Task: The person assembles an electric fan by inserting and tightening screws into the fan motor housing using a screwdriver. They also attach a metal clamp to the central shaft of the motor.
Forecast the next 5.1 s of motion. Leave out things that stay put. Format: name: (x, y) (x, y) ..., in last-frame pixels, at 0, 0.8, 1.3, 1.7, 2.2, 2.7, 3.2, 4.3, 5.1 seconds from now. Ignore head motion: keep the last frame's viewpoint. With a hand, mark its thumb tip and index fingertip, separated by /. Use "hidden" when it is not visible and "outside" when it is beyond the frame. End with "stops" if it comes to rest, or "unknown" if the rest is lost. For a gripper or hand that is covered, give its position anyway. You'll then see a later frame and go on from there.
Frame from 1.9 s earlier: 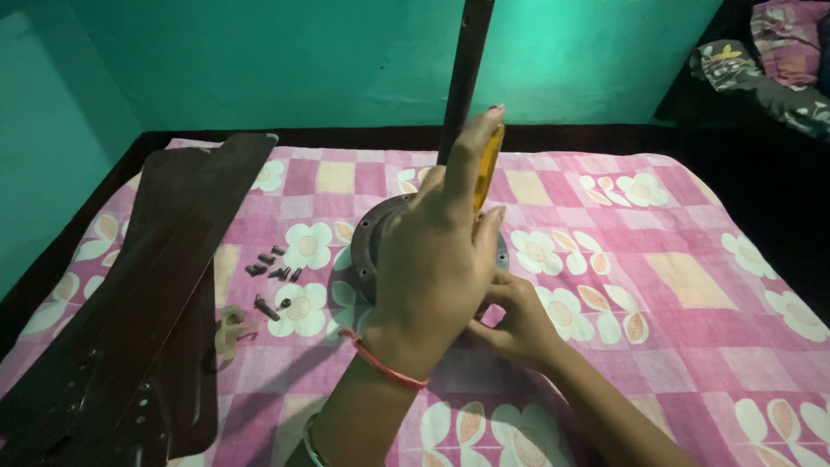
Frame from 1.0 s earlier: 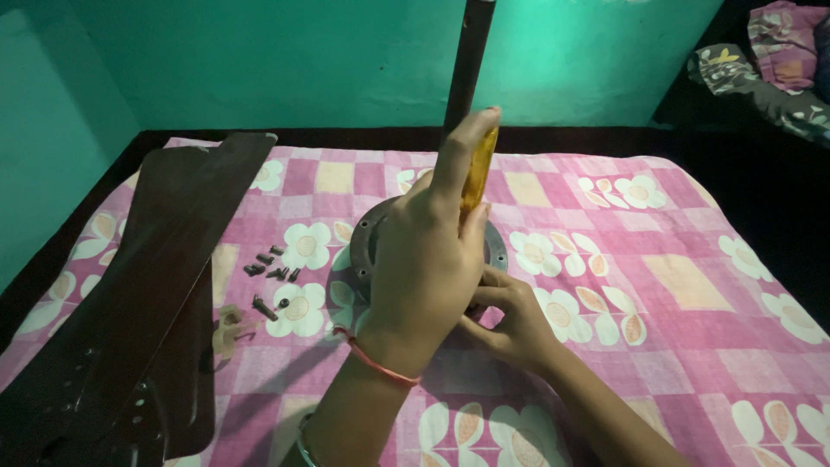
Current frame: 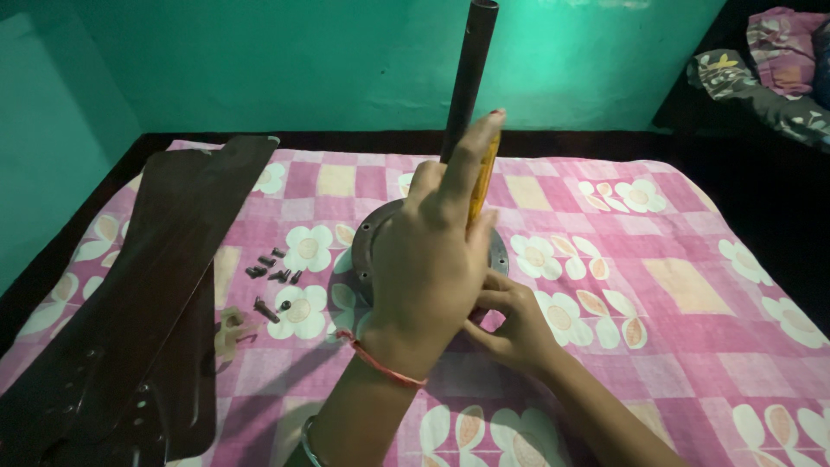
left hand: (487, 216)/(484, 128) (486, 199)/(488, 108) (488, 202)/(483, 112) (495, 208)/(482, 113) (489, 218)/(485, 126) (493, 210)/(494, 119) (493, 203)/(487, 115) (496, 214)/(485, 125) (493, 207)/(482, 123)

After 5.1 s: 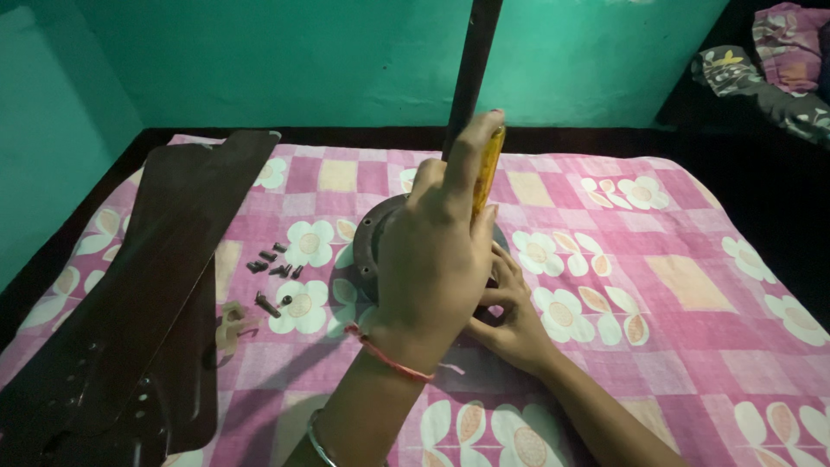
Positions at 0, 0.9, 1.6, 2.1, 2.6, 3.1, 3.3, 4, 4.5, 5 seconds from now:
yellow-handled screwdriver: (484, 191) (487, 191) (488, 189) (487, 195) (485, 193) (477, 193) (477, 194) (469, 203) (464, 379) (436, 389)
left hand: (494, 201)/(484, 116) (499, 205)/(498, 113) (500, 204)/(499, 114) (500, 212)/(499, 119) (506, 210)/(505, 110) (498, 209)/(490, 112) (498, 212)/(492, 112) (496, 221)/(476, 118) (455, 373)/(465, 368) (378, 324)/(386, 294)
right hand: (458, 323)/(455, 307) (457, 323)/(454, 303) (457, 324)/(454, 304) (457, 326)/(456, 299) (453, 327)/(455, 301) (452, 331)/(451, 301) (452, 331)/(452, 301) (453, 329)/(453, 302) (488, 293)/(471, 280) (435, 343)/(426, 313)

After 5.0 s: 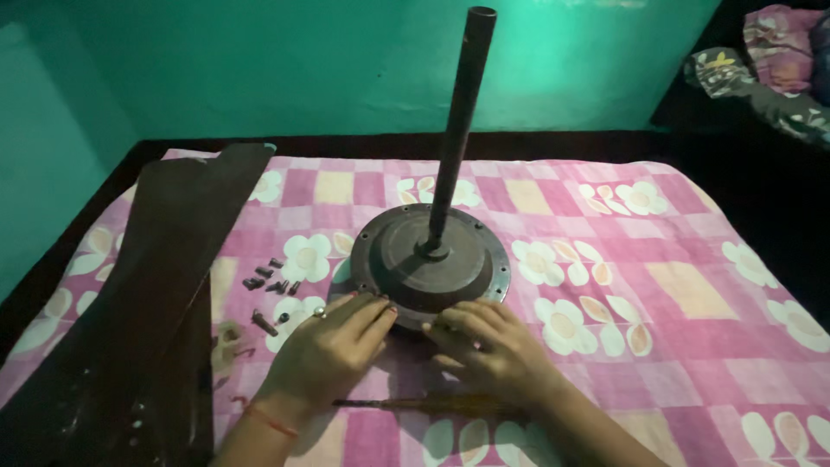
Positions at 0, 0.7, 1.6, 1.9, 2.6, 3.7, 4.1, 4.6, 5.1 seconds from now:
left hand: (381, 341)/(388, 310) (396, 348)/(407, 323) (396, 341)/(407, 322) (360, 320)/(367, 291) (375, 321)/(390, 305) (210, 270)/(212, 282) (206, 276)/(211, 282) stops
right hand: (439, 359)/(429, 329) (472, 343)/(469, 323) (494, 325)/(489, 298) (476, 343)/(456, 312) (476, 338)/(469, 314) (344, 330)/(338, 313) (276, 308)/(256, 303) (270, 298)/(252, 292) (257, 279)/(251, 271)

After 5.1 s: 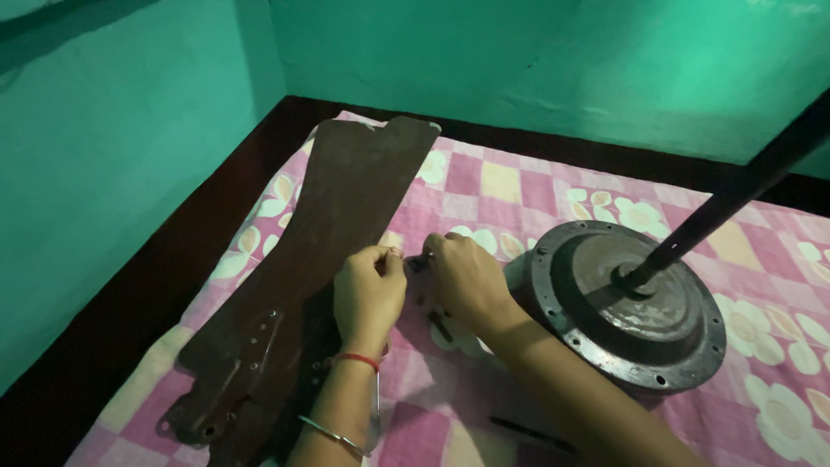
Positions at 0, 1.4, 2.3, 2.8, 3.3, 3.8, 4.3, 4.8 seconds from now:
yellow-handled screwdriver: (534, 435) (653, 451) (555, 292) (565, 292) (567, 292) (572, 301) (600, 304) outside
small dark screw: (427, 256) (682, 327) (665, 357) (669, 365) (673, 365) (670, 366) (670, 367) (680, 373)
left hand: (396, 252)/(394, 257) outside/(656, 458) (587, 321)/(574, 296) (598, 317)/(577, 292) (601, 318)/(583, 287) (609, 335)/(591, 283) (627, 334)/(613, 255) outside
right hand: (437, 264)/(431, 253) (691, 339)/(687, 325) (676, 372)/(673, 351) (675, 383)/(675, 360) (680, 386)/(675, 357) (679, 386)/(672, 361) (675, 387)/(670, 359) (688, 390)/(685, 371)

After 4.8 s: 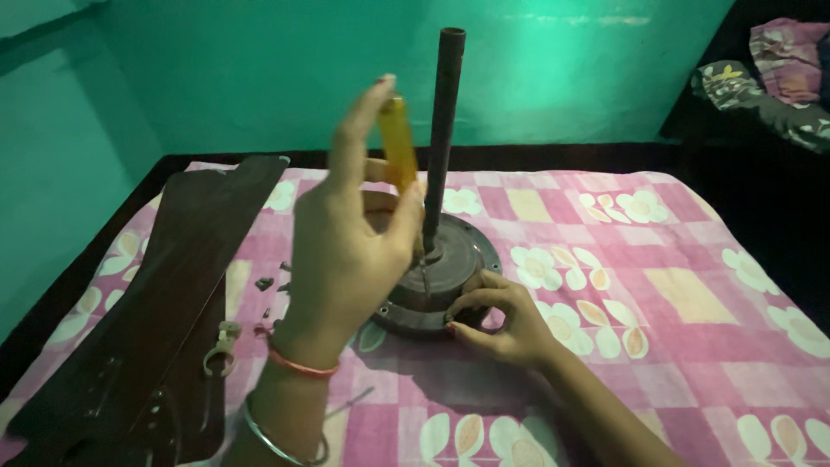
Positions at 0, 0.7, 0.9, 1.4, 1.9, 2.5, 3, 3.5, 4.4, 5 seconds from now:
yellow-handled screwdriver: (405, 175) (465, 210) (456, 208) (459, 212) (467, 210) (491, 203) (481, 208) (458, 203) (443, 203) (457, 205)
left hand: (420, 187)/(382, 88) (486, 218)/(470, 129) (481, 210)/(459, 122) (485, 213)/(461, 128) (477, 217)/(467, 126) (502, 225)/(497, 133) (490, 221)/(489, 142) (474, 207)/(462, 126) (466, 202)/(441, 124) (476, 208)/(461, 124)

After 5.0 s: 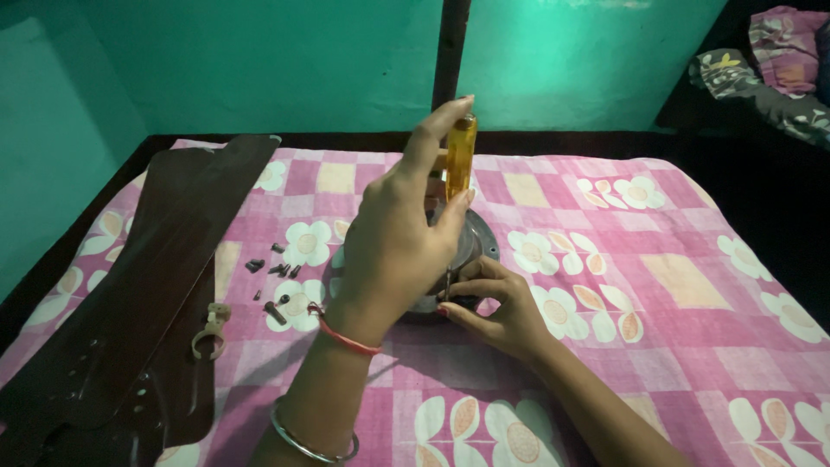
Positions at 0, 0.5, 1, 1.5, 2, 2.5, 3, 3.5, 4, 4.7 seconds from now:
yellow-handled screwdriver: (456, 185) (459, 192) (472, 192) (486, 192) (505, 175) (491, 167) (494, 167) (505, 162) (508, 159) (494, 155)
left hand: (477, 189)/(463, 98) (483, 199)/(468, 104) (497, 208)/(488, 109) (504, 202)/(509, 101) (519, 193)/(532, 101) (512, 180)/(504, 112) (515, 175)/(510, 121) (525, 170)/(522, 109) (515, 180)/(508, 121) (503, 188)/(498, 109)

